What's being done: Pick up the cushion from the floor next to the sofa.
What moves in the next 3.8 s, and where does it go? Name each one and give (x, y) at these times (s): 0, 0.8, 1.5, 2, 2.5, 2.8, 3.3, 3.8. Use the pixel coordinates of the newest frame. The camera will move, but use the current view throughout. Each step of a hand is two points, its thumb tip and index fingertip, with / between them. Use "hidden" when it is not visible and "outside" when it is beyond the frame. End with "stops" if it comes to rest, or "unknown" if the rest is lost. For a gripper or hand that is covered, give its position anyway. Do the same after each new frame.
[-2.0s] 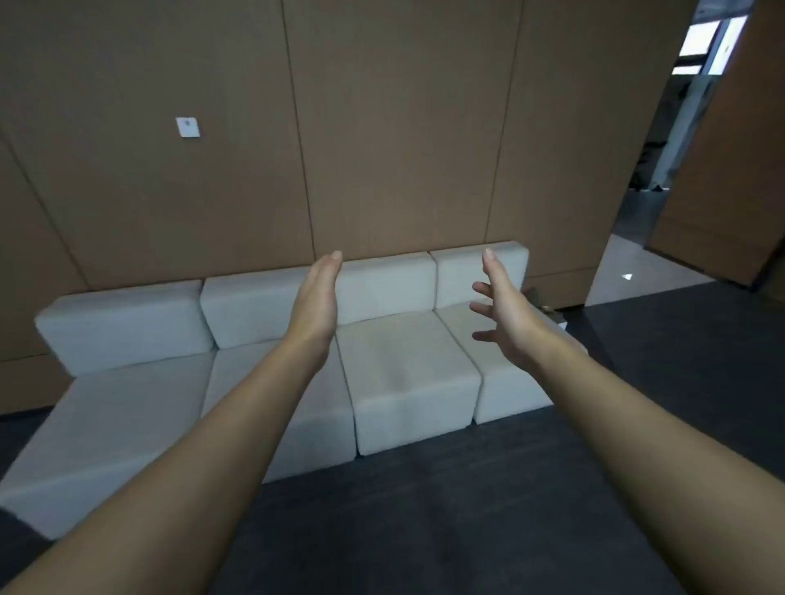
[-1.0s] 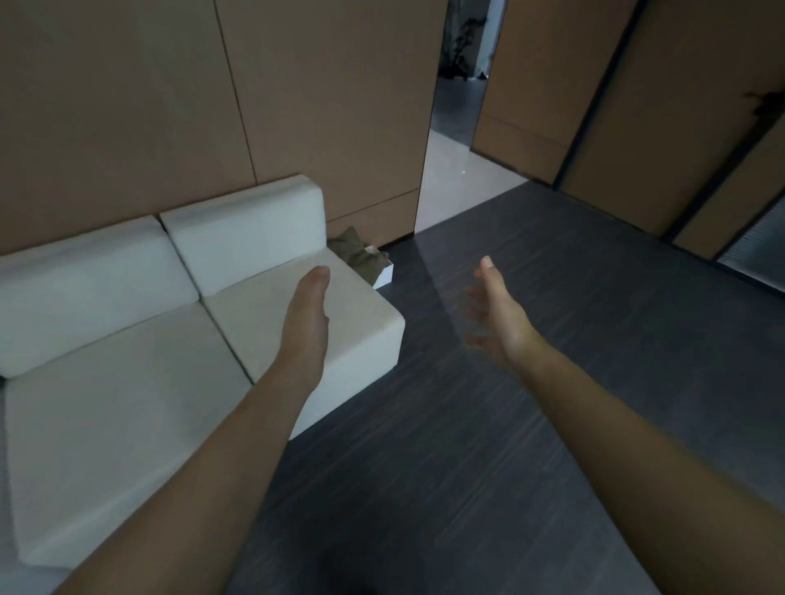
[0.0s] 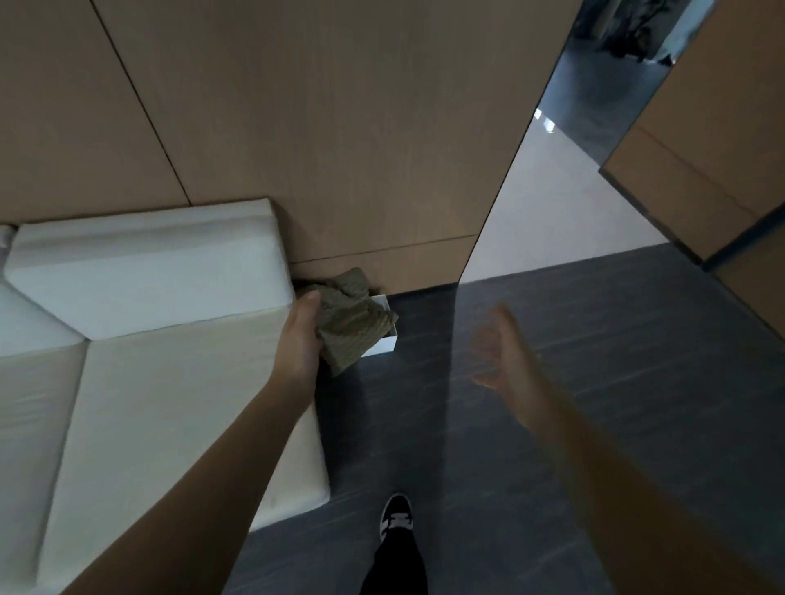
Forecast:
olive green textured cushion: (346, 319) (346, 319) (347, 316) (346, 290) (344, 233) (348, 195) (389, 86) outside
left hand: (320, 299)/(332, 298) (335, 235)/(338, 231) (315, 299)/(304, 309) (311, 289)/(307, 293) (306, 235)/(301, 244) (290, 188)/(281, 200) (230, 6)/(216, 21) unknown
right hand: (497, 307)/(482, 319) (403, 215)/(397, 229) (359, 281)/(362, 284) (370, 260)/(370, 264) (374, 203)/(373, 206) (382, 154)/(381, 158) outside/(424, 7) outside

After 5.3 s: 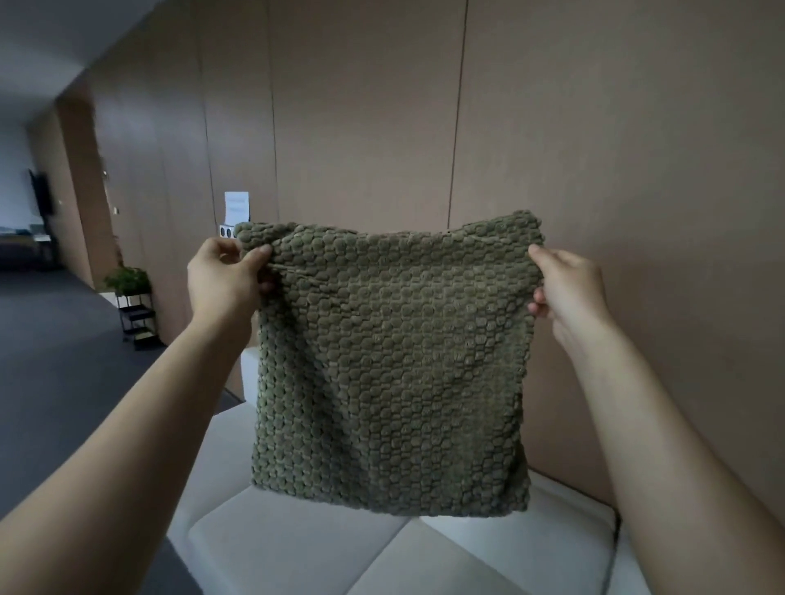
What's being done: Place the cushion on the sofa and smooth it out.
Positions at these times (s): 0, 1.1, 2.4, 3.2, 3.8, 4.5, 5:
olive green textured cushion: (392, 368) (227, 287) (246, 289) (245, 331) (239, 377) (232, 390) (256, 397)
left hand: (262, 243)/(245, 249) (148, 214)/(137, 217) (210, 251)/(201, 252) (225, 301)/(221, 300) (230, 346)/(228, 345) (228, 356)/(228, 355) (248, 361)/(250, 360)
right hand: (531, 246)/(525, 259) (284, 219)/(281, 230) (272, 255)/(267, 263) (266, 316)/(261, 324) (268, 366)/(261, 369) (266, 377)/(260, 380) (280, 385)/(284, 388)

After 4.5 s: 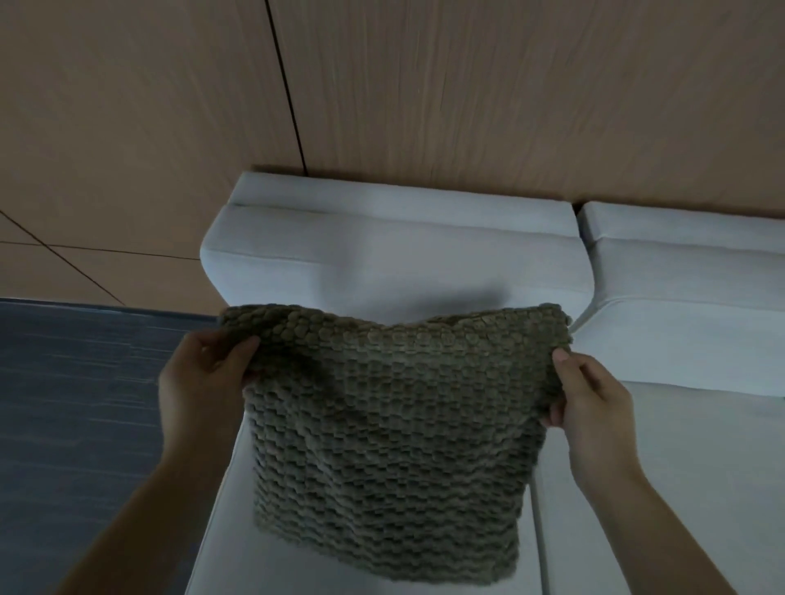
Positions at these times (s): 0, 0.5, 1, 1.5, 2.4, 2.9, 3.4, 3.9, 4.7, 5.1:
olive green textured cushion: (392, 439) (385, 367) (392, 355) (391, 353) (391, 380) (396, 353) (390, 359) (395, 351) (387, 348) (392, 353)
left hand: (253, 338)/(244, 336) (281, 287)/(269, 274) (273, 275)/(270, 269) (298, 413)/(291, 388) (299, 305)/(296, 297) (291, 273)/(291, 275) (344, 342)/(332, 309) (342, 279)/(334, 239) (329, 434)/(303, 417) (373, 358)/(363, 318)
right hand: (560, 351)/(545, 376) (517, 324)/(521, 320) (508, 283)/(522, 276) (484, 413)/(492, 402) (506, 321)/(507, 326) (519, 285)/(526, 281) (409, 365)/(417, 326) (454, 300)/(461, 256) (464, 447)/(494, 434) (409, 368)/(411, 328)

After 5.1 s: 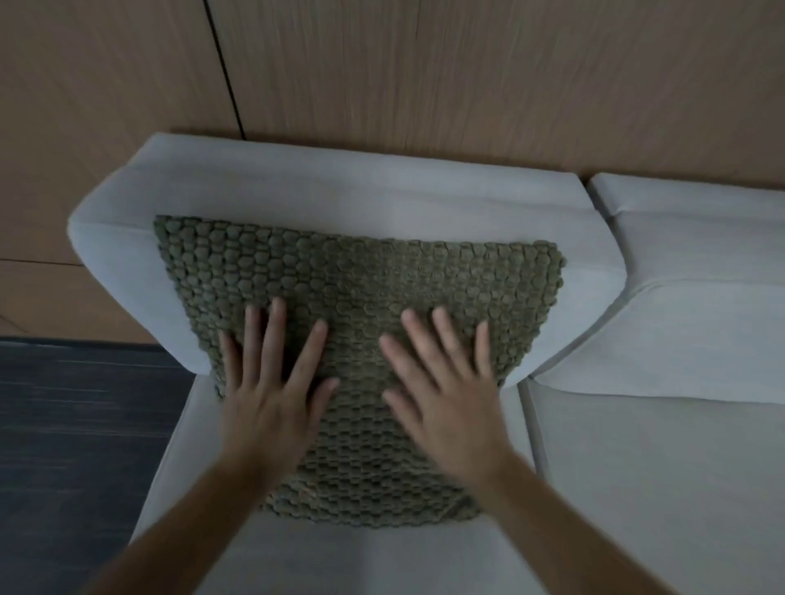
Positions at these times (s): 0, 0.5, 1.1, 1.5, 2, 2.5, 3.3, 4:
olive green textured cushion: (362, 368) (366, 360) (367, 356) (365, 360) (358, 345) (369, 352) (359, 359) (364, 362)
left hand: (333, 374)/(316, 315) (316, 266)/(306, 215) (308, 267)/(298, 212) (427, 357)/(440, 282) (494, 355)/(526, 296) (239, 383)/(223, 331) (263, 466)/(215, 452) (314, 247)/(282, 192)
right hand: (386, 386)/(387, 326) (433, 286)/(439, 229) (443, 275)/(446, 215) (528, 401)/(573, 357) (464, 495)/(492, 468) (286, 543)/(259, 514) (289, 292)/(252, 236) (481, 233)/(476, 191)

